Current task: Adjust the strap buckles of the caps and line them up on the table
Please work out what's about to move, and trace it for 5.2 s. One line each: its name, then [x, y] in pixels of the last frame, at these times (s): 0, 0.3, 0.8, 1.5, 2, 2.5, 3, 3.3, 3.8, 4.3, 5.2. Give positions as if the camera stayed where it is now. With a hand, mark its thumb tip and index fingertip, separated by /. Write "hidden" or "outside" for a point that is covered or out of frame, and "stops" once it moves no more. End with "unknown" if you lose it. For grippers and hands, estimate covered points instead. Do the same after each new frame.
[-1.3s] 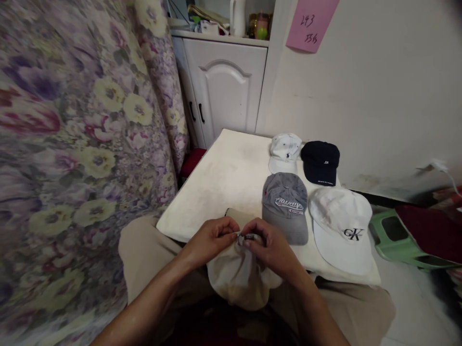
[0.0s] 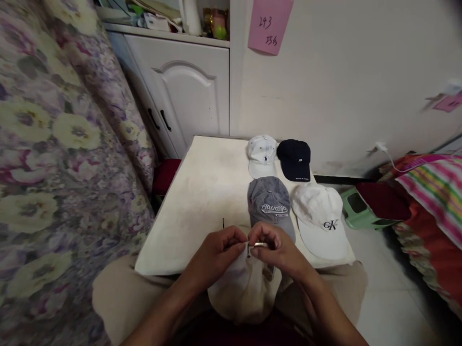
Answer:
beige baseball cap: [244, 281] [251, 285] [254, 287] [262, 271] [254, 275] [254, 272] [256, 275] stops
left hand: [248, 245]/[246, 249] [251, 250]/[249, 262] [254, 252]/[250, 266] [257, 232]/[251, 245] [237, 241]/[242, 232] [238, 242]/[247, 238] [247, 240]/[240, 248] [247, 241]/[242, 242] [250, 240]/[242, 238] [249, 241]/[250, 243] [252, 240]/[247, 244]
right hand: [251, 253]/[253, 246] [256, 257]/[259, 251] [261, 262]/[264, 257] [270, 245]/[264, 230] [251, 243]/[245, 226] [250, 240]/[250, 225] [250, 246]/[250, 230] [253, 244]/[253, 228] [253, 244]/[253, 228] [255, 243]/[255, 230] [255, 245]/[256, 233]

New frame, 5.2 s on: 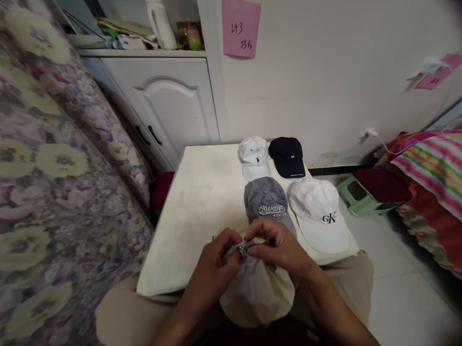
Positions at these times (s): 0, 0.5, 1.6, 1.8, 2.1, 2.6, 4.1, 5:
left hand: [245, 248]/[242, 252] [246, 248]/[242, 253] [246, 250]/[246, 241] [248, 251]/[247, 239] [243, 249]/[244, 236] [244, 248]/[245, 247] [243, 248]/[241, 259] [240, 243]/[238, 256]

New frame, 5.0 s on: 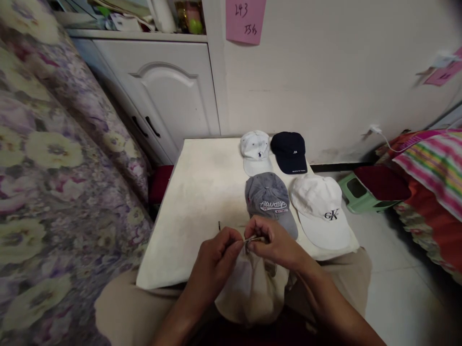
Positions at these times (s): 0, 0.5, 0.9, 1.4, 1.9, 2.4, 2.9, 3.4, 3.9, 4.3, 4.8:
beige baseball cap: [251, 281] [249, 278] [249, 281] [248, 281] [247, 280] [248, 282] [248, 281] [249, 282] [240, 276] [240, 275] [252, 278]
left hand: [243, 239]/[240, 252] [238, 239]/[236, 249] [241, 241]/[236, 255] [240, 239]/[235, 253] [239, 239]/[234, 253] [241, 240]/[236, 254] [238, 244]/[234, 262] [239, 243]/[233, 263] [231, 239]/[223, 257] [231, 242]/[228, 260] [247, 260]/[236, 273]
right hand: [248, 248]/[248, 242] [247, 249]/[246, 239] [251, 251]/[248, 244] [248, 252]/[247, 244] [244, 250]/[244, 245] [244, 253]/[246, 245] [245, 249]/[244, 243] [244, 258]/[246, 250] [234, 256]/[238, 245] [244, 249]/[240, 238] [260, 249]/[256, 244]

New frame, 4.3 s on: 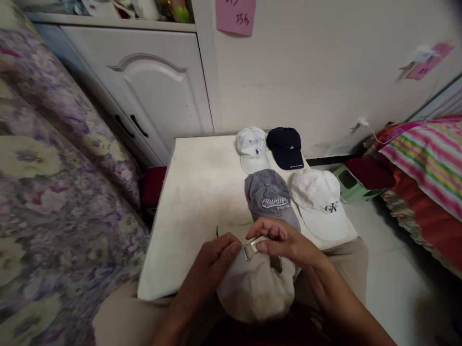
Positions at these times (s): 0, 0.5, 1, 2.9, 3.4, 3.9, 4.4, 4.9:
beige baseball cap: [256, 277] [268, 279] [268, 290] [285, 300] [284, 299] [280, 296] [278, 302] [272, 303]
left hand: [242, 244]/[239, 262] [261, 261]/[250, 274] [263, 271]/[256, 283] [285, 291]/[283, 303] [284, 291]/[282, 303] [276, 285]/[273, 291] [277, 289]/[272, 288] [260, 281]/[261, 285]
right hand: [257, 250]/[250, 239] [274, 248]/[268, 243] [273, 260]/[271, 252] unknown

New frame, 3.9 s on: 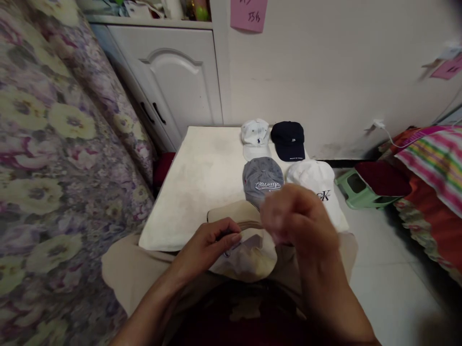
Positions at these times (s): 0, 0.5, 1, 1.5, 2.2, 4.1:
beige baseball cap: [245, 245] [242, 250] [236, 250] [235, 249] [229, 253] [224, 245]
left hand: [242, 235]/[240, 243] [242, 238]/[240, 240] [228, 229]/[230, 236] [229, 229]/[231, 232] [215, 245]/[212, 251] [188, 219]/[189, 213]

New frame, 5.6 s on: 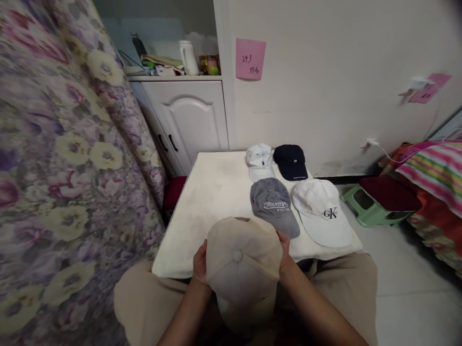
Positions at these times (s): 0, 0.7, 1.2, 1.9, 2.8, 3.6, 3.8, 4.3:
beige baseball cap: [243, 271] [241, 268] [235, 270] [219, 171] [222, 182] stops
left hand: [211, 243]/[212, 239] [211, 241]/[217, 238] [207, 244]/[216, 240] [200, 230]/[209, 221] [205, 233]/[213, 226] [214, 198]/[218, 197] unknown

